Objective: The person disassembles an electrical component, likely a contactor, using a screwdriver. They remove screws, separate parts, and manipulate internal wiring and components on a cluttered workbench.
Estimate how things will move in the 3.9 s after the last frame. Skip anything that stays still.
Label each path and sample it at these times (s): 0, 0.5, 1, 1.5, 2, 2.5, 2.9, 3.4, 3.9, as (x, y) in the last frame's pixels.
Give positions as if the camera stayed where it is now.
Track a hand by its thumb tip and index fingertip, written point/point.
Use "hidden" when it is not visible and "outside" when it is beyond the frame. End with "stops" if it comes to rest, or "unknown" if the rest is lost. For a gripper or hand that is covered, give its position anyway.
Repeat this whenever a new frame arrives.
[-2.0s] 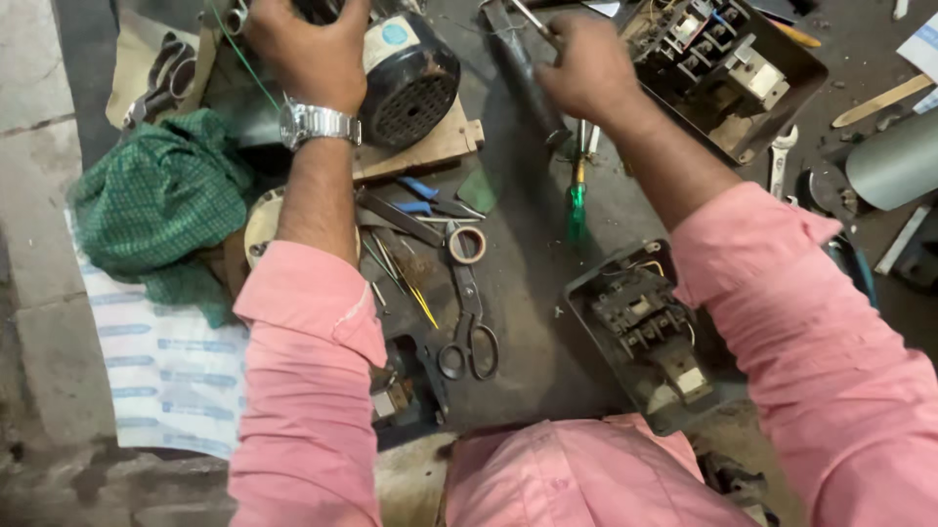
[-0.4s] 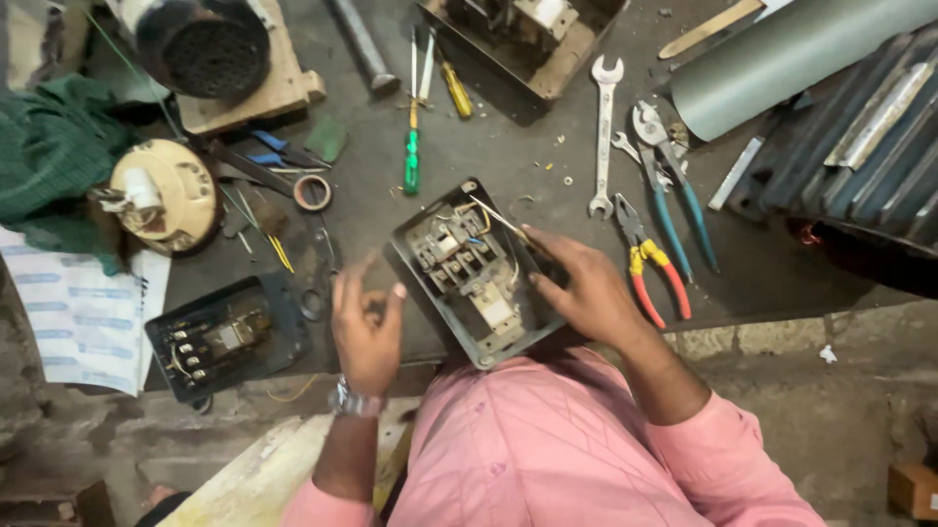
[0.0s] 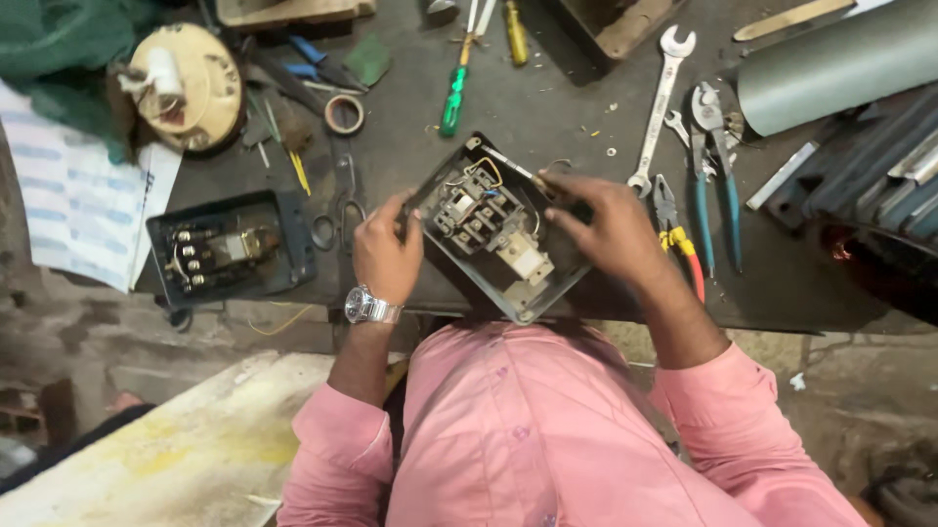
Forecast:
large green-handled screwdriver: (545, 187) (557, 176) (558, 173) (585, 201) (607, 205) (610, 255) (568, 297) (492, 282) (486, 283)
grey metal starter box with contactor: (495, 230) (477, 236) stops
left hand: (415, 212)/(410, 192) (191, 440)/(138, 443) outside (61, 495)/outside (255, 389)/(202, 386) (415, 284)/(397, 255) (424, 284)/(416, 248) (479, 284)/(490, 246) (481, 289)/(493, 248)
right hand: (552, 216)/(549, 171) (567, 210)/(555, 154) (567, 223)/(560, 168) (585, 229)/(588, 173) (603, 226)/(602, 176) (621, 281)/(654, 259) (592, 292)/(638, 273) (517, 278)/(522, 250) (516, 276)/(501, 258)

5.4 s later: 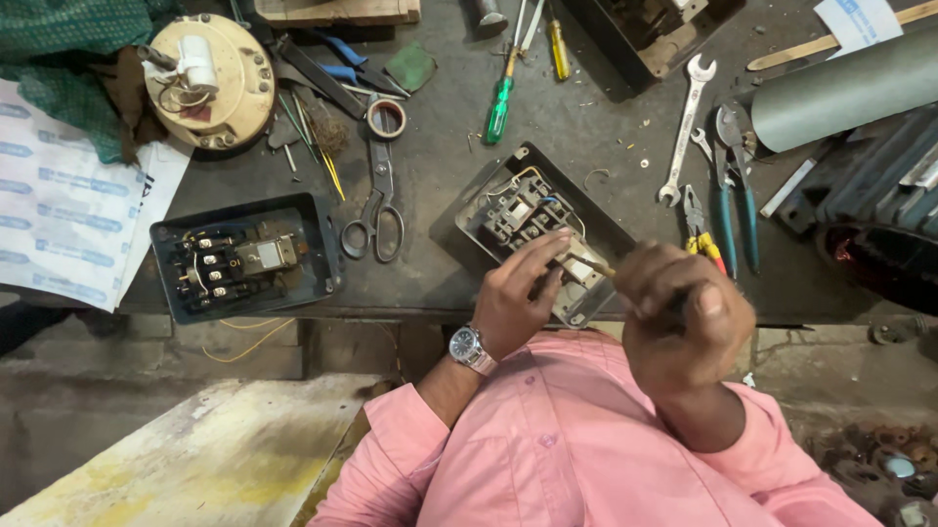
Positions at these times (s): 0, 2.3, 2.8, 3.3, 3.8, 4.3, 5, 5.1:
large green-handled screwdriver: (608, 272) hidden hidden hidden (564, 292) (603, 294) (616, 284) (615, 285)
dark blue starter box with contactor: (246, 256) (180, 279) (134, 225) (122, 225) (122, 225) (159, 211) (157, 231) (160, 223)
left hand: (557, 273)/(566, 238) (272, 305)/(243, 302) (201, 272)/(166, 264) (198, 287)/(179, 277) (347, 286)/(339, 273) (291, 172)/(290, 171) (236, 216)/(229, 206) (231, 204)/(222, 191)

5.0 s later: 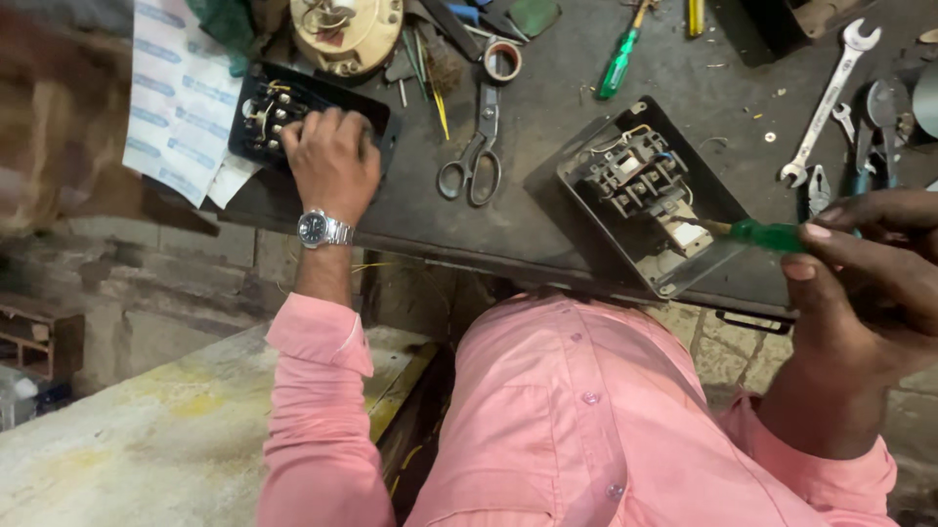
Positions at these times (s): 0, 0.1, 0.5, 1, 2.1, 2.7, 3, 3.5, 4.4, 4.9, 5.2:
large green-handled screwdriver: (755, 233) (753, 233) (747, 239) (773, 231) (752, 229) (735, 226) (737, 228) (732, 223) (719, 231) (724, 237) (861, 233)
grey metal starter box with contactor: (654, 196) (654, 196) (654, 196) (654, 196) (654, 196) (654, 196) (654, 196) (654, 196) (620, 195) stops
contact carrier block with white label: (683, 228) (683, 228) (683, 228) (683, 228) (683, 228) (683, 228) (683, 228) (683, 228) (683, 228) (683, 228) (651, 254)
large metal scissors: (481, 142) (481, 142) (481, 142) (496, 118) (482, 137) stops
left hand: (366, 139)/(363, 128) (365, 127)/(361, 113) (481, 85)/(477, 73) (487, 109)/(488, 97) (434, 112)/(441, 93) (451, 115)/(452, 109) (439, 117)/(438, 108) (517, 193)/(504, 165) (651, 275)/(656, 202) (652, 268)/(646, 196) (664, 286)/(661, 216)
right hand: (783, 253)/(810, 240) (782, 255)/(809, 242) (778, 253)/(809, 245) (815, 255)/(848, 242) (785, 247)/(811, 235) (760, 241)/(787, 225) (764, 246)/(791, 230) (758, 242)/(782, 215) (742, 264)/(745, 222) (725, 285)/(760, 236) outside

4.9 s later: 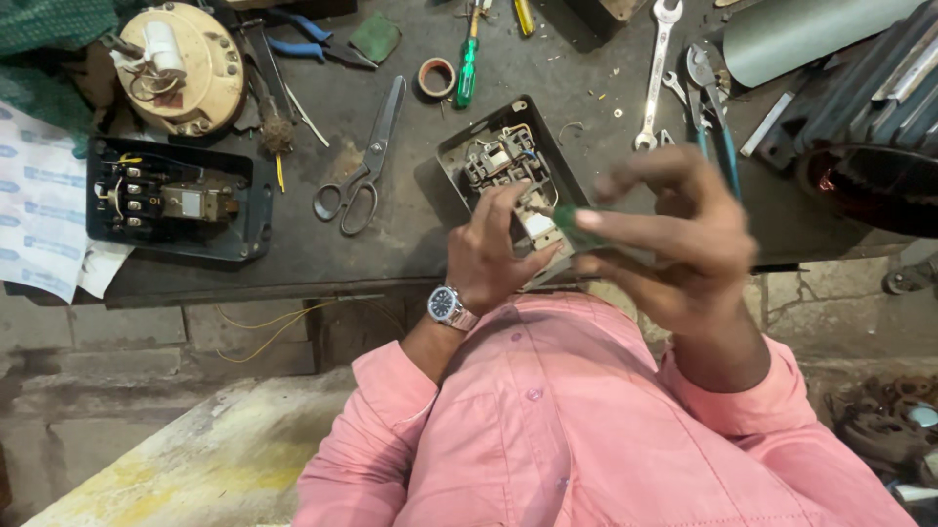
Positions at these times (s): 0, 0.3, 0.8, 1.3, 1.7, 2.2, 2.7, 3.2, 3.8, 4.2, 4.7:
large green-handled screwdriver: (569, 220) (681, 188) (602, 268) (605, 280) (610, 254) (591, 219) (582, 217) (579, 214) (610, 216) (609, 211) (621, 217)
contact carrier block with white label: (539, 227) (544, 241) (512, 231) (507, 226) (483, 225) (395, 237) (386, 233) (379, 232) (381, 234) (384, 234) (388, 240)
left hand: (558, 250)/(527, 186) (568, 266)/(539, 204) (551, 270)/(554, 261) (562, 279)/(583, 297) (541, 266)/(533, 250) (437, 267)/(371, 206) (435, 259)/(389, 199) (433, 260)/(389, 200) (431, 259)/(388, 200) (430, 257)/(388, 201) (423, 264)/(404, 205)
right hand: (585, 262)/(593, 213) (786, 189)/(800, 143) (556, 268)/(568, 247) (563, 268)/(578, 251) (565, 245)/(579, 235) (528, 229)/(539, 209) (525, 225)/(538, 200) (519, 213)/(542, 206) (506, 209)/(528, 204) (495, 209)/(521, 202) (505, 214)/(531, 204)

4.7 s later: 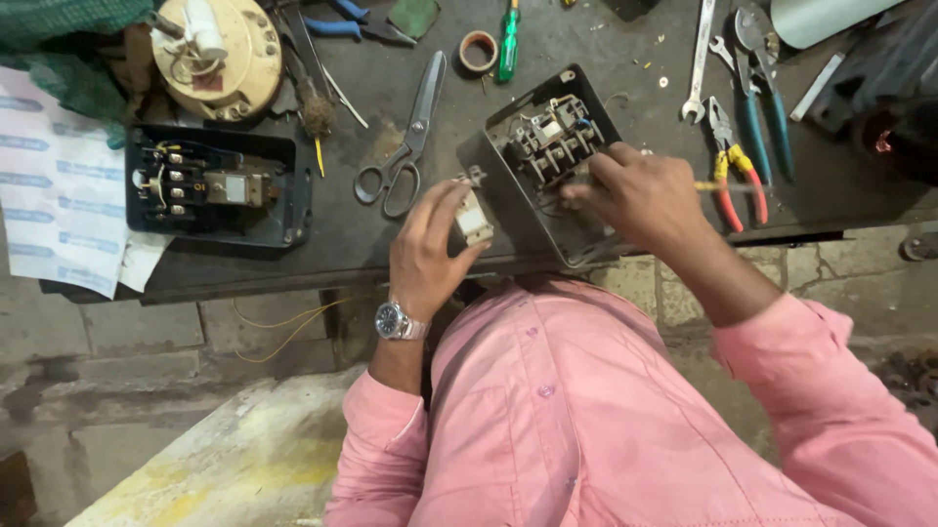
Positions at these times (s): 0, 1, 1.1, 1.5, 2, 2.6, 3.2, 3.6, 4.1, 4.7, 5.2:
large green-handled screwdriver: (695, 186) (709, 202) (702, 198) (703, 205) (667, 244) (625, 235) (666, 205) (772, 189) (714, 158) (713, 172) (704, 167)
contact carrier block with white label: (469, 212) (450, 209) (463, 216) (525, 258) (535, 291) (556, 296) (469, 252) (446, 180) stops
left hand: (480, 244)/(466, 181) (477, 240)/(430, 189) (485, 246)/(424, 188) (533, 287)/(482, 215) (548, 313)/(505, 254) (546, 324)/(515, 261) (502, 281)/(434, 223) (457, 181)/(409, 138) (569, 170)/(537, 108) (593, 147)/(583, 90) (586, 140)/(594, 105)
right hand: (566, 189)/(593, 177) (586, 195)/(603, 183) (585, 193)/(601, 184) (586, 191)/(599, 186) (606, 290)/(598, 267) (561, 281)/(570, 255) (610, 227)/(616, 169) (917, 197)/(893, 207) (794, 187)/(778, 204) (769, 232)/(747, 238) (780, 214)/(737, 237)

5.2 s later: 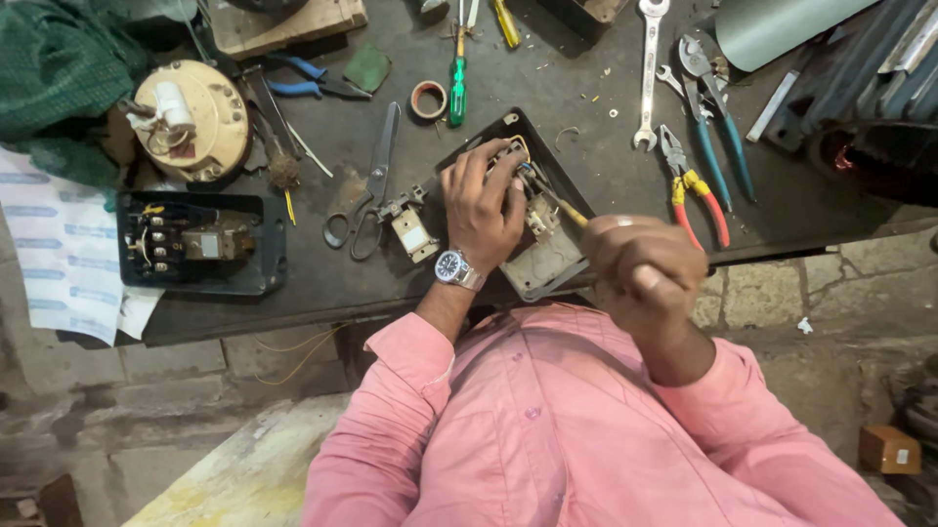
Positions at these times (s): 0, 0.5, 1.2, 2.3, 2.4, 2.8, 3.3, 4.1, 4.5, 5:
large green-handled screwdriver: (583, 222) (602, 219) (591, 230) (586, 233) (592, 234) (580, 222) (543, 235) (537, 198) (488, 242) (475, 237)
left hand: (521, 181)/(522, 150) (532, 190)/(528, 158) (534, 187)/(528, 157) (497, 184)/(487, 169) (492, 220)/(475, 205) (515, 255)/(498, 236) (501, 236)/(479, 221) (493, 235)/(486, 209) (498, 228)/(485, 220) (495, 228)/(486, 220)
right hand: (640, 270)/(629, 283) (702, 240)/(667, 243) (651, 275)/(633, 278) (609, 271)/(605, 255) (612, 268)/(613, 253) (590, 238)/(612, 231) (554, 238)/(578, 227) (553, 200)/(568, 166) (539, 228)/(524, 240) (480, 249)/(473, 204)

